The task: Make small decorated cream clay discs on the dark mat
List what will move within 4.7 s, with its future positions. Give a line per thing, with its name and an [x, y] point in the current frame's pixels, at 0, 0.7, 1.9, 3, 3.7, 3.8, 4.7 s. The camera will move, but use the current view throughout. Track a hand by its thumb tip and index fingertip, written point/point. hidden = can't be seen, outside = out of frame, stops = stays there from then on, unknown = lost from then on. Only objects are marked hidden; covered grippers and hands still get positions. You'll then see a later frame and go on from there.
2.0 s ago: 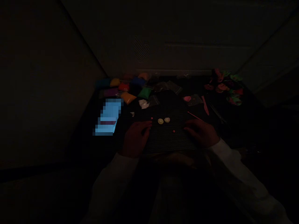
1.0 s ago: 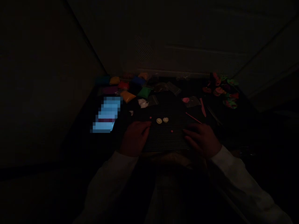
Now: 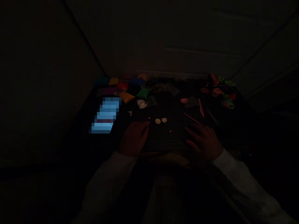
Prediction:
left hand: [148, 129]/[150, 124] [148, 129]/[151, 123] [149, 129]/[150, 122] [155, 121]/[155, 117] [172, 133]/[166, 120] [171, 132]/[166, 119] [170, 132]/[167, 122]
right hand: [187, 142]/[184, 129] [190, 141]/[186, 129] [186, 142]/[184, 132] [191, 130]/[186, 124] [181, 144]/[174, 129] [180, 144]/[174, 129] [178, 142]/[176, 133]

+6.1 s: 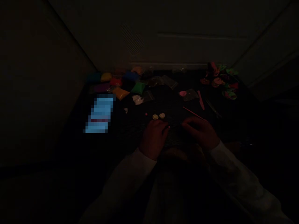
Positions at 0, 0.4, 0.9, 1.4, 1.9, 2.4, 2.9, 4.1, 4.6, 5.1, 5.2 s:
small pink clay ball: [169, 127] [178, 128] [181, 131] [181, 131] [179, 131] [183, 135] [183, 136] [183, 136] [182, 135] [177, 131] [179, 132]
tiny green clay piece: [181, 124] [180, 127] [182, 130] [182, 131] [181, 131] [183, 136] hidden hidden [182, 135] [178, 129] [180, 131]
left hand: [169, 128]/[171, 125] [179, 131]/[178, 127] [179, 136]/[179, 132] [176, 136]/[178, 132] [178, 134]/[176, 128] [181, 138]/[180, 132] [181, 138]/[179, 133] [181, 138]/[179, 133] [179, 136]/[177, 130] [175, 131]/[173, 128] [178, 134]/[175, 129]
right hand: [183, 125]/[182, 125] [184, 127]/[182, 128] [185, 133]/[184, 134] [184, 133]/[182, 133] [189, 137]/[183, 124] [192, 142]/[183, 139] [190, 142]/[181, 138] [191, 141]/[183, 137] [191, 142]/[184, 133] [185, 135]/[180, 123] [187, 136]/[181, 125]

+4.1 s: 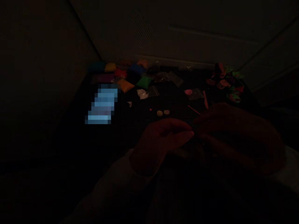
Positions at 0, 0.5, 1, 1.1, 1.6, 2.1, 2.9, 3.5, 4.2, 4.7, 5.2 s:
small pink clay ball: [192, 133] [191, 132] [186, 128] [188, 129] [191, 132] [191, 131] [190, 131] [184, 124] [182, 122] [178, 124] [182, 133]
tiny green clay piece: hidden [195, 132] [189, 126] [191, 128] hidden hidden hidden hidden hidden hidden [185, 132]
left hand: [193, 135]/[191, 130] [190, 133]/[188, 126] [185, 128]/[184, 124] [188, 131]/[185, 126] [191, 133]/[188, 129] [191, 132]/[189, 129] [189, 132]/[187, 127] [181, 125]/[180, 121] [179, 124]/[178, 121] [179, 126]/[175, 121] [182, 135]/[178, 121]
right hand: [204, 138]/[196, 134] [203, 140]/[197, 130] [195, 132]/[192, 119] [197, 134]/[193, 121] [203, 133]/[197, 130] [201, 134]/[195, 131] [202, 136]/[196, 127] [196, 129]/[193, 121] [190, 132]/[191, 126] [191, 129]/[195, 116] [186, 137]/[183, 127]

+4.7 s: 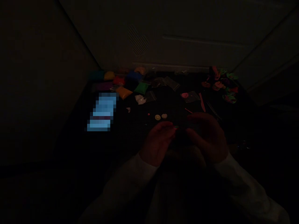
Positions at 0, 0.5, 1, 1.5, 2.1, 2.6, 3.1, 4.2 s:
small pink clay ball: [174, 128] [179, 136] [179, 137] [179, 139] [179, 138] [176, 134] [177, 135] [178, 135]
left hand: [175, 129]/[172, 124] [179, 137]/[174, 124] [177, 137]/[175, 125] [179, 139]/[176, 125] [178, 137]/[175, 126] [173, 133]/[173, 129] [175, 134]/[175, 129] [176, 134]/[175, 129]
right hand: [187, 131]/[189, 119] [183, 139]/[179, 130] [184, 141]/[180, 134] [183, 142]/[180, 136] [183, 142]/[179, 135] [182, 138]/[180, 130] [181, 139]/[178, 130] [183, 141]/[181, 132]

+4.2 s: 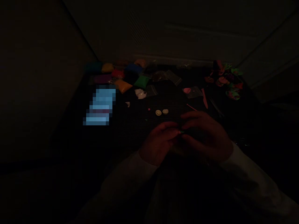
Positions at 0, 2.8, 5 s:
small pink clay ball: [180, 132] hidden [225, 119]
tiny green clay piece: [183, 132] hidden [227, 111]

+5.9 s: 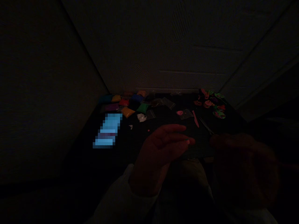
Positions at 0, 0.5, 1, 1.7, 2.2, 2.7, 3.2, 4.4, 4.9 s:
small pink clay ball: [188, 142] [192, 147] [193, 145] [202, 145] [198, 148] [196, 148] [193, 147] [192, 141] [188, 147]
thin pink sculpting tool: hidden [231, 168] [230, 168] [235, 150] [225, 148] [225, 150] [225, 152] [214, 143] [212, 147]
left hand: [188, 143]/[184, 129] [194, 147]/[187, 130] [189, 145]/[186, 129] [182, 148]/[185, 140] [185, 152]/[191, 149] [185, 153]/[192, 149] [185, 151]/[191, 148] [112, 122]/[114, 115] [171, 148]/[175, 144]

